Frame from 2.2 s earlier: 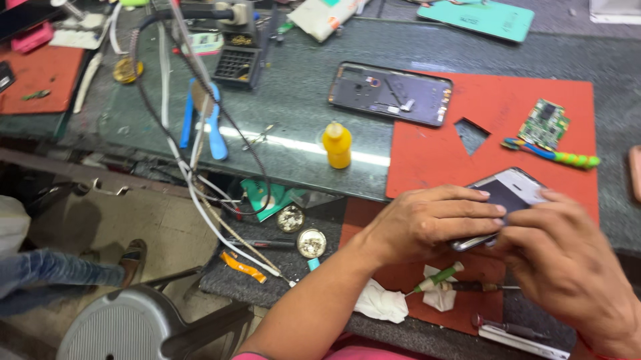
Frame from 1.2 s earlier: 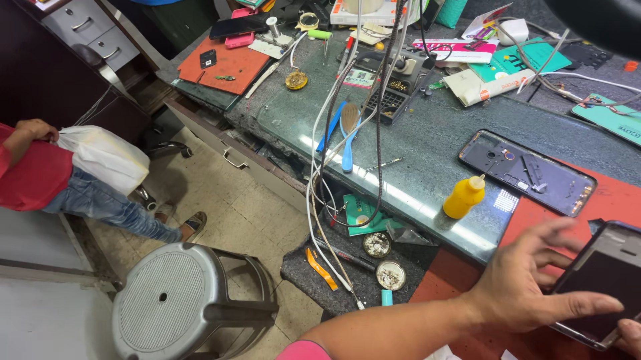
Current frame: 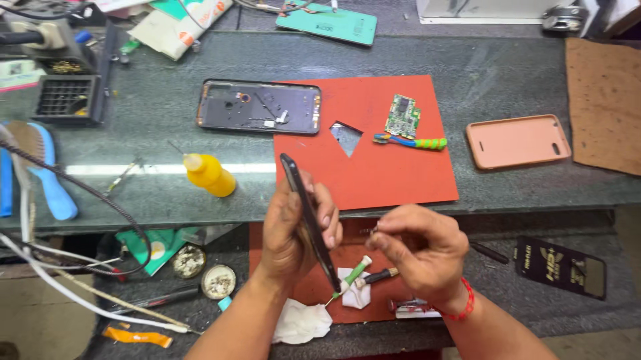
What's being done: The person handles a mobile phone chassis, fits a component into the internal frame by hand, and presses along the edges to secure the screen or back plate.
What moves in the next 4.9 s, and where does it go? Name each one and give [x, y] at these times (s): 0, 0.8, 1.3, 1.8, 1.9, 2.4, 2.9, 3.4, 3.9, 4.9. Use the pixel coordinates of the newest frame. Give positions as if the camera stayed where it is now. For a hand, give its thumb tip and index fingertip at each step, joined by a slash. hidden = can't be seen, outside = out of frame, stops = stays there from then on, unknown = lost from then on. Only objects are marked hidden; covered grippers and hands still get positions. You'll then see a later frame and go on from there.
black smartphone chassis: [311, 222] [320, 214] [303, 206] [312, 209] [316, 210] [325, 213] [344, 231] [355, 253] [352, 254] [350, 246]
left hand: [290, 196]/[310, 187] [318, 205]/[312, 184] [299, 196]/[293, 177] [313, 196]/[304, 176] [316, 196]/[306, 175] [327, 199]/[322, 178] [334, 194]/[348, 186] [361, 223]/[385, 217] [361, 227]/[381, 213] [356, 238]/[352, 195]
right hand: [379, 234]/[383, 224] [368, 249]/[377, 245] [356, 249]/[363, 234] [372, 236]/[364, 230] [372, 236]/[365, 231] [369, 237]/[363, 239] [365, 264]/[365, 260] [358, 287]/[353, 282] [355, 293]/[352, 289] [372, 288]/[359, 281]

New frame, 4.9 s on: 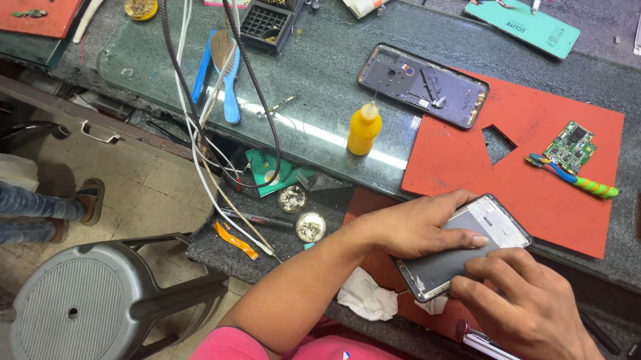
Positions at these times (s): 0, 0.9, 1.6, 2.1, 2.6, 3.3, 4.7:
black smartphone chassis: [463, 247] [470, 195] [457, 181] [457, 183] [460, 187] [476, 208] [544, 230]
left hand: [482, 242]/[482, 201] [474, 175]/[476, 149] [460, 162]/[458, 139] [456, 162]/[455, 141] [462, 169]/[460, 146] [463, 174]/[469, 149] [510, 246]/[535, 236]
right hand: [468, 297]/[462, 284] [473, 263]/[501, 246] [488, 273]/[575, 258] [445, 280]/[507, 235] [454, 277]/[497, 233] [490, 238]/[474, 220] [524, 229]/[558, 206]

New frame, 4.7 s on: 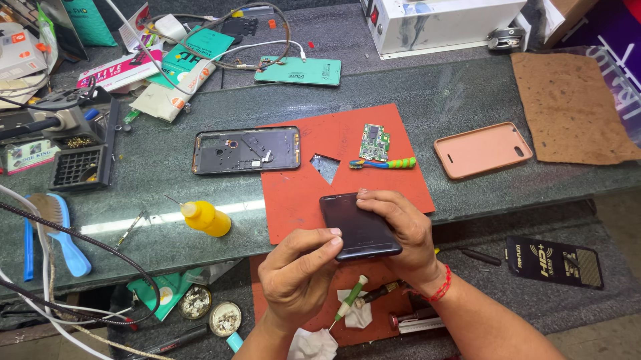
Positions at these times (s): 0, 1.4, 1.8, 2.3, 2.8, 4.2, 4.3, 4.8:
black smartphone chassis: [359, 226] [318, 227] [316, 236] [313, 225] [313, 233] [359, 240] [363, 238] [362, 217]
left hand: [340, 254]/[340, 240] [309, 215]/[279, 180] [307, 222]/[278, 180] [286, 216]/[256, 176] [291, 218]/[265, 180] [329, 259]/[340, 253] [335, 260]/[344, 253] [330, 244]/[333, 219]
right hand: [358, 228]/[362, 202] [332, 287]/[340, 242] [335, 300]/[338, 253] [353, 262]/[347, 221] [352, 248]/[314, 239] [354, 253]/[369, 221] [357, 249]/[371, 219] [384, 213]/[388, 218]

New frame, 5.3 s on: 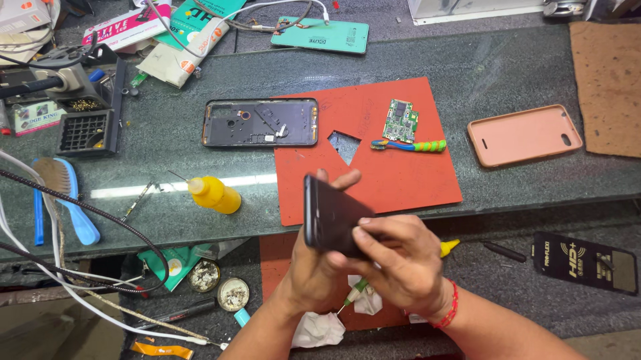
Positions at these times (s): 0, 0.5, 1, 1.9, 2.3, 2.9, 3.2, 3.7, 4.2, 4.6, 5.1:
black smartphone chassis: [339, 218] [311, 204] [313, 203] [317, 211] [360, 229] [347, 217] [302, 216] [303, 218] [311, 214] [338, 196] [347, 207]
left hand: [353, 262]/[353, 189] [260, 190]/[330, 174] [267, 186]/[329, 168] [314, 197]/[316, 184] [351, 233]/[349, 229] [333, 220]/[333, 215] [241, 211]/[294, 183] [227, 220]/[291, 176] [237, 203]/[306, 179] [324, 201]/[338, 187] [346, 210]/[351, 204]
right hand: [350, 256]/[358, 229] [348, 257]/[333, 245] [351, 309]/[350, 302] [355, 235]/[357, 212] [382, 218]/[379, 221] [381, 213]/[377, 230] [355, 240]/[346, 218] [361, 230]/[349, 218] [346, 251]/[349, 223] [379, 207]/[378, 189] [388, 205]/[383, 199]

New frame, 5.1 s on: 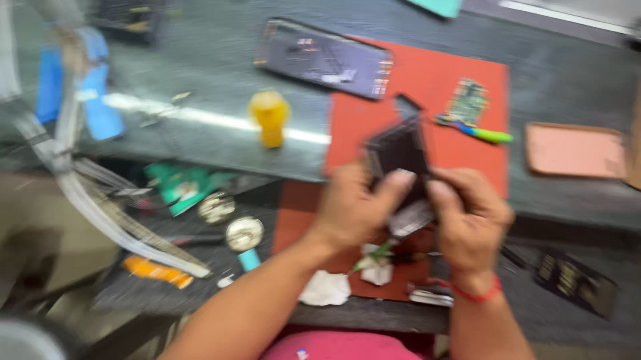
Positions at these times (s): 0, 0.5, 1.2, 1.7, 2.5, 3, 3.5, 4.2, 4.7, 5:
black smartphone chassis: [401, 176] [397, 168] [402, 169] [378, 149] [351, 149] [353, 157] [377, 154] [381, 164] [386, 170] [392, 172]
white utility knife: [432, 297] [432, 297] [432, 297] [432, 297] [432, 297] [437, 296] [492, 192] [503, 183] [481, 192] [493, 183]
left hand: [406, 179]/[409, 174] [398, 164]/[402, 160] [413, 185]/[416, 186] [385, 158]/[382, 160] [345, 139]/[347, 133] [353, 134]/[354, 128] [379, 141]/[382, 138] [389, 138]/[388, 134] [395, 144]/[395, 144] [403, 147]/[402, 147]
right hand: [441, 186]/[439, 178] [448, 187]/[441, 177] [442, 189]/[454, 195] [472, 196]/[476, 203] outside [443, 303]/[453, 296] [482, 229]/[488, 225] [489, 170]/[489, 164] [458, 181]/[463, 173] [477, 168]/[485, 163]

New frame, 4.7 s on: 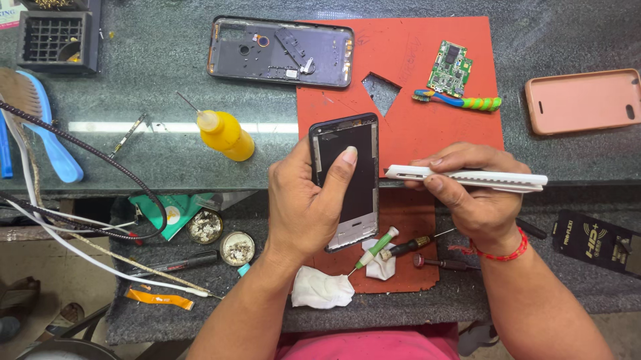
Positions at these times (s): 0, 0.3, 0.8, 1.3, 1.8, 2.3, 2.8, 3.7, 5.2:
black smartphone chassis: [346, 180] [353, 181] [349, 181] [390, 204] [388, 213] [392, 221] [332, 175] [410, 158] [324, 168]
white utility knife: [467, 178] [478, 167] [394, 254] [362, 252] stops
left hand: [350, 150]/[353, 148] [359, 153]/[361, 150] [352, 150]/[354, 144] [390, 188]/[370, 151] [400, 192]/[391, 162] [400, 193]/[395, 165] [321, 154]/[299, 127] [383, 177]/[390, 150] [241, 156]/[349, 123]
right hand: [432, 177]/[437, 166] [450, 160]/[458, 154] [433, 276]/[407, 240] [413, 172]/[413, 176] [431, 166]/[427, 154] [426, 166]/[420, 157] [384, 195]/[373, 184] [434, 175]/[430, 166] [415, 177]/[412, 173]

